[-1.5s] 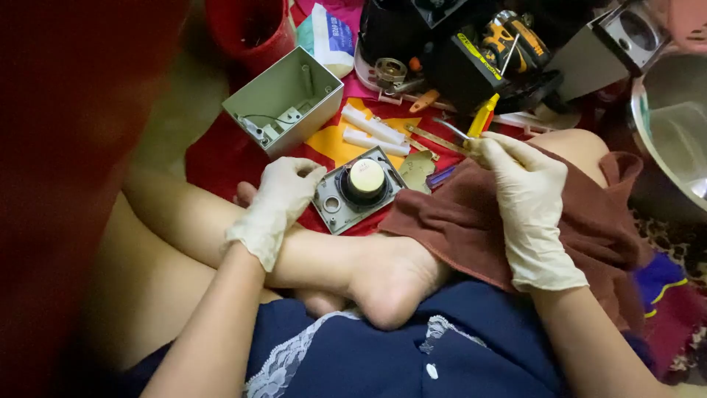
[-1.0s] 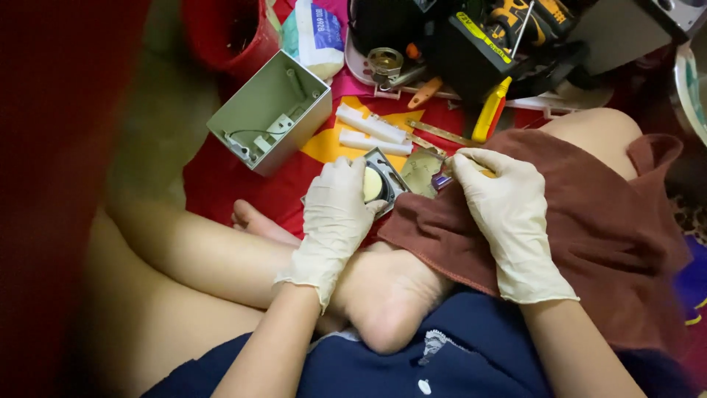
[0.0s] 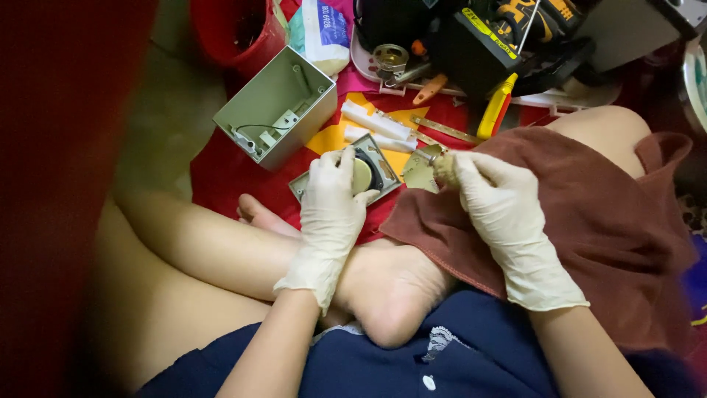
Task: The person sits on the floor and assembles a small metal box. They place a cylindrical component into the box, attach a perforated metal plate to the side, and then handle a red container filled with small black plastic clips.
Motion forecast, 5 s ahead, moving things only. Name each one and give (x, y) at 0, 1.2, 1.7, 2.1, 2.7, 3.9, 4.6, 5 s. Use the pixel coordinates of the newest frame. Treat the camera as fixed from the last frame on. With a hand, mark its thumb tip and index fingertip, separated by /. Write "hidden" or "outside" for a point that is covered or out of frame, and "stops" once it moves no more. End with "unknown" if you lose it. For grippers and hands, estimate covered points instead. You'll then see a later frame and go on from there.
speaker front panel with driver and mesh grille: (359, 177) (367, 177) (368, 176) (367, 177) (372, 161) (372, 187) stops
screwdriver with wrapped handle: (443, 167) (421, 175) (412, 181) (402, 186) (438, 152) hidden hidden hidden
left hand: (377, 199)/(351, 149) (379, 196)/(353, 153) (378, 194)/(353, 153) (377, 193)/(352, 154) (362, 143)/(329, 130) (233, 195)/(338, 154) (283, 180)/(341, 171) (287, 175)/(334, 174)
right hand: (450, 162)/(444, 155) (419, 180)/(425, 167) (419, 189)/(420, 172) (403, 195)/(408, 187) (438, 165)/(426, 135) (357, 301)/(412, 139) (349, 274)/(391, 130) (346, 267)/(397, 130)

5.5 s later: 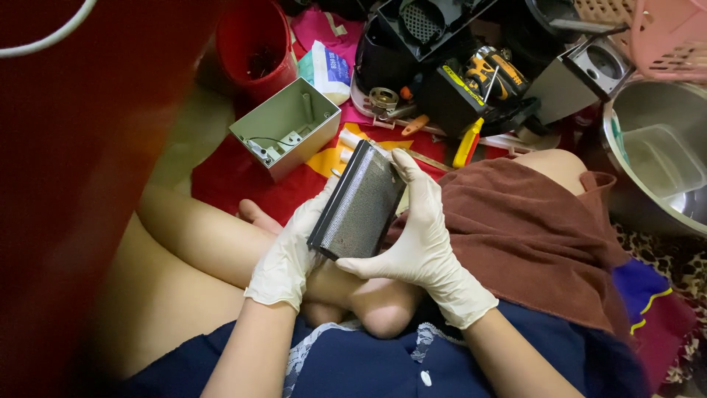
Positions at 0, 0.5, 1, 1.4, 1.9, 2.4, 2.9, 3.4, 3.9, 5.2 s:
speaker front panel with driver and mesh grille: (358, 201) (358, 200) (351, 200) (346, 198) (402, 192) (428, 184) (445, 173) (466, 171) (450, 166) (322, 162)
grey speaker box housing: (285, 128) (285, 128) (285, 128) (285, 128) (285, 128) (285, 131) (282, 141) (308, 177) (346, 179) (335, 203)
left hand: (282, 195)/(312, 204) (288, 198)/(309, 208) (309, 161)/(326, 182) (322, 159)/(333, 181) (345, 154)/(347, 174) (289, 185)/(205, 120) (289, 179)/(225, 116) (276, 211)/(265, 129) (314, 218)/(311, 123) (316, 213)/(306, 140)
right hand: (348, 259)/(395, 150) (347, 259)/(399, 152) (341, 262)/(390, 139) (350, 236)/(415, 146) (428, 174)/(402, 164) (475, 168)/(429, 152) (490, 173)/(424, 137) (515, 174)/(451, 123) (483, 170)/(448, 140) (337, 210)/(302, 129)

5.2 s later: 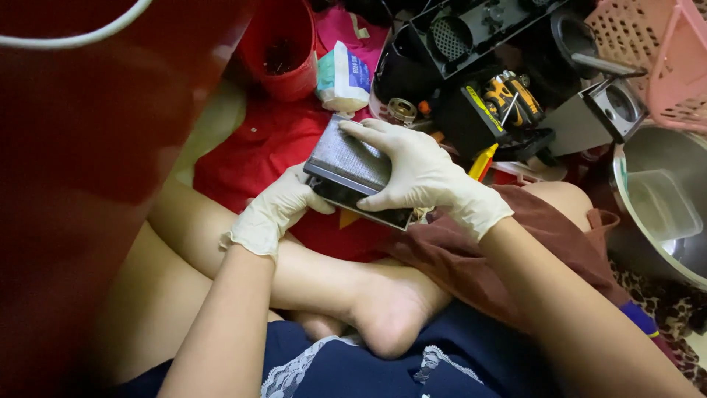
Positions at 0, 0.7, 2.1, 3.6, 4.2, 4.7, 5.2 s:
speaker front panel with driver and mesh grille: (356, 160) (364, 157) (360, 175) (450, 181) (461, 178) stops
grey speaker box housing: (353, 203) (344, 189) (348, 203) (399, 188) stops
left hand: (337, 212)/(331, 135) (343, 208)/(335, 143) (343, 219)/(336, 148) (401, 163)/(382, 162) (404, 158)/(387, 161) (407, 158)/(387, 161) (394, 157)/(390, 162)
right hand: (366, 211)/(339, 124) (369, 209)/(359, 114) (383, 226)/(352, 126) (437, 198)/(444, 144) (453, 196)/(460, 144) (441, 201)/(454, 136) (434, 211)/(423, 153)

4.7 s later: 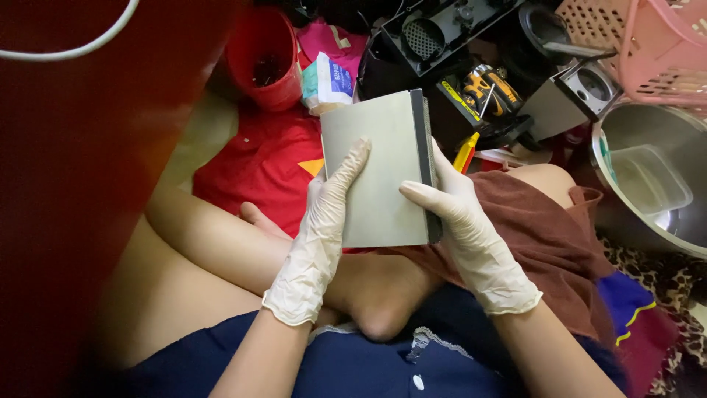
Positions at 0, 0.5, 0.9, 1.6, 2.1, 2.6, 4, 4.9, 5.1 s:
speaker front panel with driver and mesh grille: (425, 164) (422, 165) (458, 156) hidden hidden hidden hidden hidden hidden
grey speaker box housing: (376, 171) (371, 170) (399, 177) (358, 214) (358, 211) (358, 211) (379, 195) (394, 173) (393, 175)
left hand: (374, 146)/(361, 154) (360, 145)/(362, 154) (290, 136)/(354, 156) (329, 188)/(340, 174) (332, 203)/(336, 173) (336, 208)/(341, 156) (382, 119)/(372, 141) (409, 155)/(373, 174) (415, 196)/(366, 191)
right hand: (405, 182)/(420, 126) (400, 192)/(392, 143) (455, 183)/(430, 157) (380, 215)/(382, 145) (357, 238)/(382, 149) (361, 244)/(392, 144) (381, 197)/(378, 154) (422, 159)/(410, 155) (417, 163)/(404, 157)

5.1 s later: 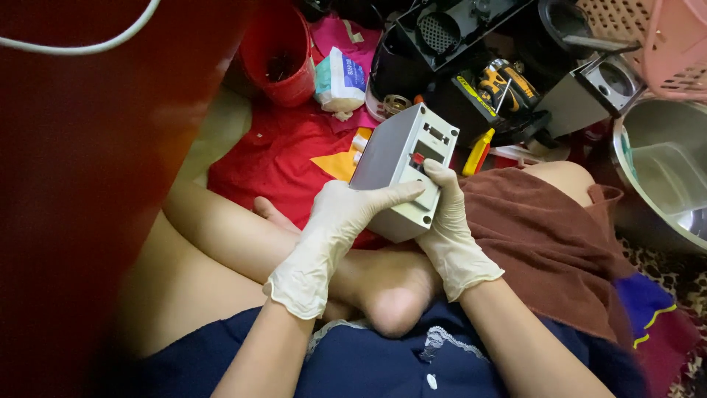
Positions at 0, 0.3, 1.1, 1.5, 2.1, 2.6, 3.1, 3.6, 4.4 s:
grey speaker box housing: (404, 171) (403, 171) (319, 171) (321, 189) (330, 186) (341, 188) (340, 185) (340, 179) (337, 179)
left hand: (427, 194)/(377, 188) (418, 196)/(388, 198) (321, 199)/(282, 146) (334, 203)/(286, 148) (350, 207)/(298, 142) (343, 173)/(304, 141) (339, 181)/(304, 145) (335, 177)/(305, 140) (280, 126)/(296, 129)
right hand: (429, 159)/(417, 152) (429, 167)/(416, 156) (283, 173)/(321, 148) (303, 188)/(325, 155) (304, 177)/(330, 156) (344, 159)/(358, 158) (327, 157)/(336, 162) (324, 174)/(357, 151) (338, 187)/(359, 178)

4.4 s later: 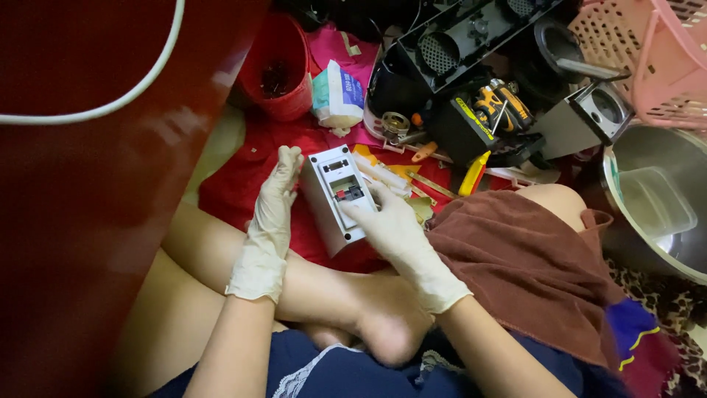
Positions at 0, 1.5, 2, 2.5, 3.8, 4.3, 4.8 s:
grey speaker box housing: (339, 199) (359, 213) stops
screwdriver with wrapped handle: (418, 208) hidden hidden hidden (406, 197) (420, 149) (412, 157)
left hand: (282, 146)/(296, 144) (327, 161)/(316, 169) (330, 158)/(321, 168) (328, 154)/(319, 165) (329, 161)/(317, 170) stops
right hand: (341, 209)/(361, 197) (394, 120)/(389, 147) (404, 127)/(397, 165) (372, 142)/(378, 114) (405, 204)/(412, 197) (400, 157)/(409, 144) (392, 165)/(409, 153)

